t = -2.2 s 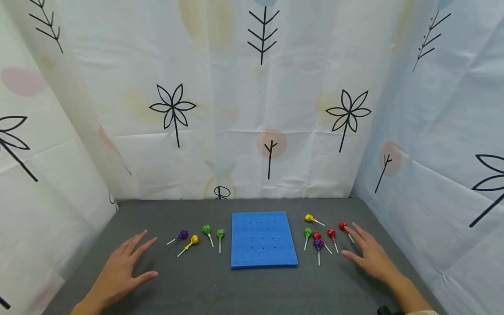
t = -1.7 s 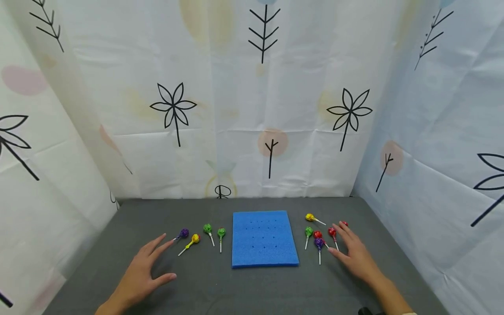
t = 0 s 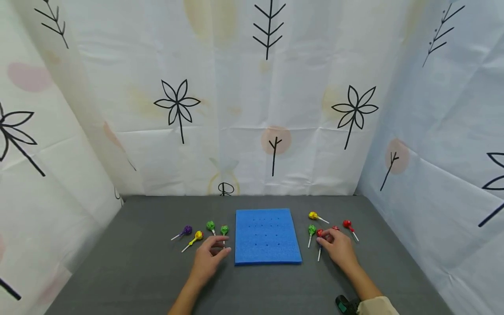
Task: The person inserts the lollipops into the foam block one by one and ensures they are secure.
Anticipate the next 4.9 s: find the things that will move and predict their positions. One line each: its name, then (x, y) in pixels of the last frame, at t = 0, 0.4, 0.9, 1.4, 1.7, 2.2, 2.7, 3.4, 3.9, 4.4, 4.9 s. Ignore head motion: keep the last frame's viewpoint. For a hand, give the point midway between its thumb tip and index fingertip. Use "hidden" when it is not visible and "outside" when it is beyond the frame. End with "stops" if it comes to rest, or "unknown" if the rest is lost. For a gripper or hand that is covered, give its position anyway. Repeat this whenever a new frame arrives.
purple lollipop: (320, 242) (320, 242) (318, 241) (317, 240) (314, 235) (307, 224) (300, 212) (291, 200) (287, 202) (285, 205) (281, 209)
left hand: (228, 245) (236, 247) (240, 253) stops
right hand: (320, 239) (319, 240) (318, 243) (314, 240) (310, 234) (305, 223) (298, 211) (289, 200) (286, 201) (283, 205) (279, 209)

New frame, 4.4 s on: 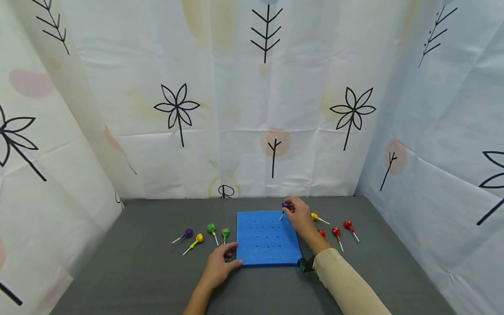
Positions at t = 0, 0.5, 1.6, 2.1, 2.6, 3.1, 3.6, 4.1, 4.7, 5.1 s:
right hand: (283, 206) (279, 211) (282, 211) (290, 213) (299, 219) (306, 223) (309, 229) (309, 231) (308, 231) (307, 226)

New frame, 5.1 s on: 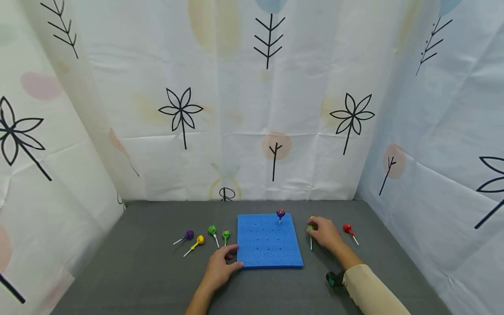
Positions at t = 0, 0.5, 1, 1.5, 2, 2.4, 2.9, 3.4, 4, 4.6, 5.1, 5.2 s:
green lollipop: (310, 229) (309, 220) (305, 208) (300, 200) (299, 192) (295, 190) (290, 189) (287, 190) (281, 195) (274, 200) (270, 205) (269, 206)
right hand: (307, 229) (305, 220) (301, 209) (296, 200) (293, 193) (290, 189) (286, 189) (282, 191) (277, 195) (270, 200) (266, 207) (266, 208)

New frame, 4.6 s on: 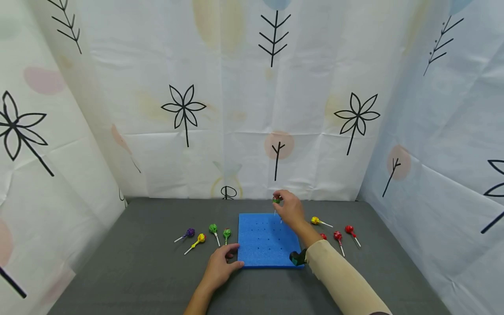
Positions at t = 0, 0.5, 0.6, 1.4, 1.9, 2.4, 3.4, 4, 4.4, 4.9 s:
green lollipop: (276, 200) (272, 205) (271, 206) (269, 212) stops
right hand: (272, 200) (268, 206) (268, 207) (266, 214) (266, 216) (269, 211) (290, 220) (301, 227) (307, 231) (312, 233)

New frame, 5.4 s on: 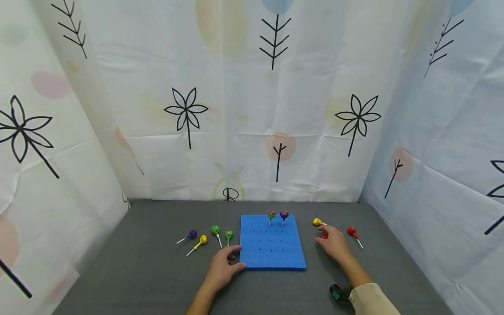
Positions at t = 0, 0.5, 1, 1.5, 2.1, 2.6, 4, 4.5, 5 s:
red lollipop: (324, 237) (325, 237) (325, 236) (323, 234) (315, 227) (308, 223) (292, 217) (288, 218) (288, 220)
right hand: (317, 236) (320, 240) (320, 241) (317, 237) (310, 227) (304, 223) (290, 217) (287, 218) (286, 220)

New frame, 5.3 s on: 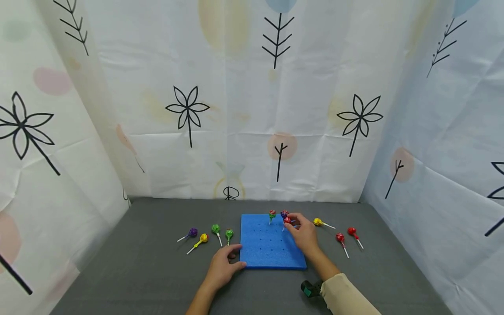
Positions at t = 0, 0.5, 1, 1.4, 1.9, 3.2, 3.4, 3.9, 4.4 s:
right hand: (285, 221) (283, 222) (283, 222) (288, 220) (296, 218) (311, 215) (313, 217) (315, 221) (315, 224)

